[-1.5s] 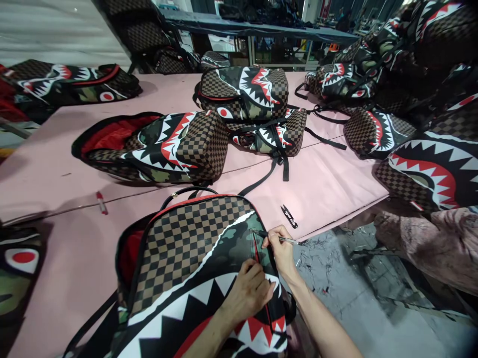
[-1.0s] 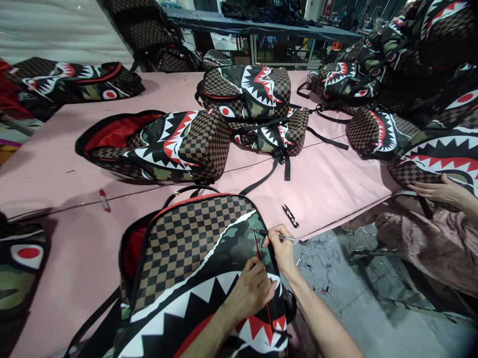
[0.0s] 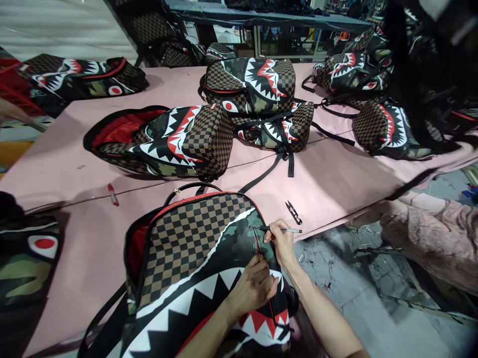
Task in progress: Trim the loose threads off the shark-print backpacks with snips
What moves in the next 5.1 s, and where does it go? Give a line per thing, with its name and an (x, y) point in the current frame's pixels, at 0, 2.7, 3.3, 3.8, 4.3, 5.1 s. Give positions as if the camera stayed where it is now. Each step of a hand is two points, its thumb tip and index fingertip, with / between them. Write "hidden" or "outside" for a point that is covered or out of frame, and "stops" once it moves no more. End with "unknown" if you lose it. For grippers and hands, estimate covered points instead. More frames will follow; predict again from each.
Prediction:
checkered shark-print backpack: (205, 280) (207, 275) (211, 293) (225, 288) (229, 296) (218, 317)
black thread snips: (294, 213) (292, 202) (272, 315) (270, 232) (298, 244) (152, 345)
right hand: (271, 224)/(271, 231) (291, 208)/(293, 207) (271, 308)/(274, 298) (254, 229)/(257, 220) (283, 236)/(285, 229) (175, 321)/(168, 295)

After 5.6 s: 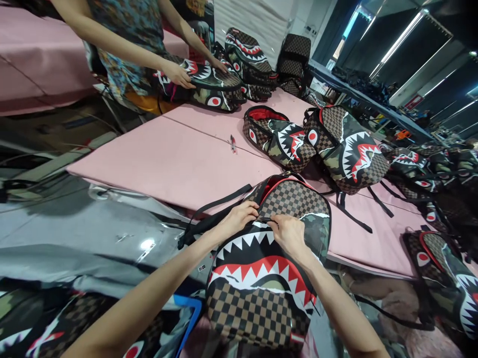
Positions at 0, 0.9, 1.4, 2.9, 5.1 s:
left hand: (254, 216)/(257, 218) (255, 217)/(257, 218) (254, 215)/(257, 220) (252, 218)/(255, 219) (303, 248)/(302, 247)

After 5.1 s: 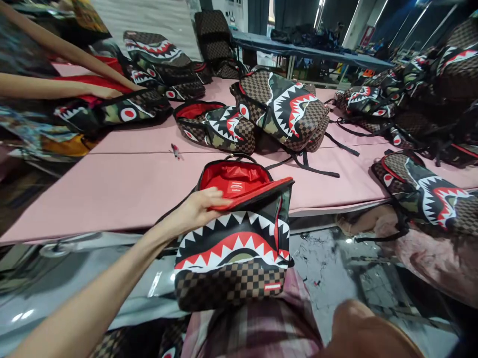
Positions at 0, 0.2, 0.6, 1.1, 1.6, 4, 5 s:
checkered shark-print backpack: (235, 239) (234, 237) (222, 235) (220, 230) (230, 251) (175, 261) (190, 259)
black thread snips: hidden hidden (290, 239) (284, 246) (241, 214) hidden hidden
left hand: (227, 210)/(232, 211) (195, 269)/(215, 267) (196, 286)/(214, 273) (234, 211)/(236, 211) (245, 245)/(241, 251) (192, 265)/(172, 253) (26, 242)/outside

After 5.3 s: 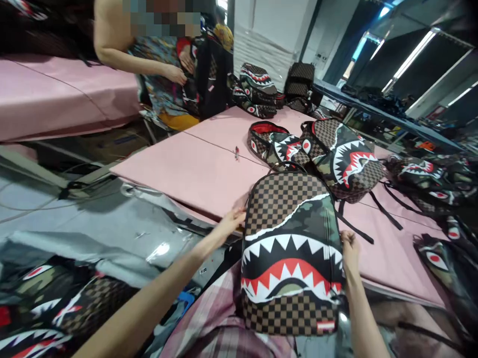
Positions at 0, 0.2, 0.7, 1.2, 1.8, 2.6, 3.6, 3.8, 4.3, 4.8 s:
checkered shark-print backpack: (291, 254) (298, 261) (299, 261) (299, 264) (277, 274) (294, 295) (301, 303) (300, 307) (297, 299) (297, 298)
black thread snips: (350, 238) (335, 251) (292, 288) (292, 290) (318, 297) (306, 314) hidden hidden hidden (331, 321)
left hand: (246, 217)/(247, 215) (265, 239)/(267, 236) (259, 220)/(259, 222) (260, 255)/(261, 245) (296, 262)/(287, 263) (299, 284)/(334, 267) (257, 351)/outside (254, 347)/outside (255, 344)/(260, 351) (272, 312)/(271, 294)
right hand: (344, 235)/(340, 239) (346, 246)/(339, 244) (293, 286)/(284, 284) (294, 290)/(284, 285) (313, 283)/(303, 282) (302, 319)/(304, 316) outside outside outside/(279, 355) (315, 310)/(315, 321)

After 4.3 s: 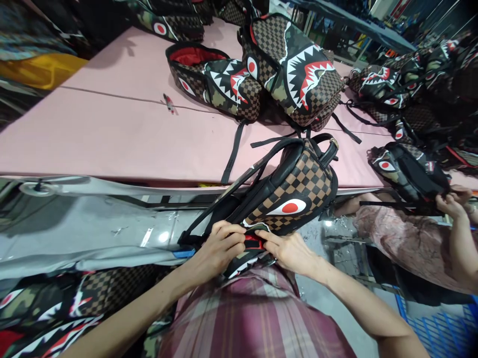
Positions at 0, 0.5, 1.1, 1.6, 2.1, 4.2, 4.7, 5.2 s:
checkered shark-print backpack: (270, 211) (267, 209) (268, 214) (267, 213) (266, 213) (235, 192) (233, 198) (229, 221)
black thread snips: hidden (297, 212) (314, 219) (313, 214) (285, 215) (317, 197) (289, 198) (265, 223)
left hand: (239, 248)/(246, 250) (247, 224)/(244, 214) (261, 209)/(269, 211) (259, 203)/(264, 209) (264, 210)/(267, 215) (177, 208)/(167, 195) (181, 211)/(182, 209) unknown
right hand: (273, 248)/(265, 248) (284, 210)/(285, 217) (302, 216)/(301, 221) (310, 220)/(310, 203) (293, 219)/(294, 212) (306, 190)/(310, 186) (283, 187)/(279, 189) (269, 218)/(248, 205)

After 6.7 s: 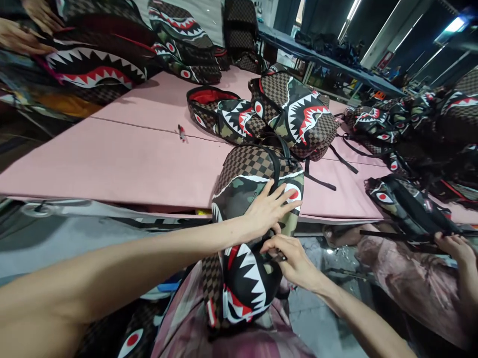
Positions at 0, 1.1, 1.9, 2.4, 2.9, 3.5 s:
checkered shark-print backpack: (252, 234) (254, 242) (252, 235) (241, 235) (235, 231) (219, 238)
black thread snips: (276, 255) (276, 271) (277, 268) (276, 288) hidden hidden
left hand: (282, 228)/(299, 204) (286, 227)/(306, 219) (268, 290)/(254, 298) (233, 284)/(243, 281) (223, 294)/(235, 298) (220, 284)/(213, 291)
right hand: (279, 258)/(261, 257) (266, 271)/(267, 278) (270, 293)/(265, 266) (267, 279)/(261, 283) (257, 285)/(258, 293) (245, 274)/(239, 264)

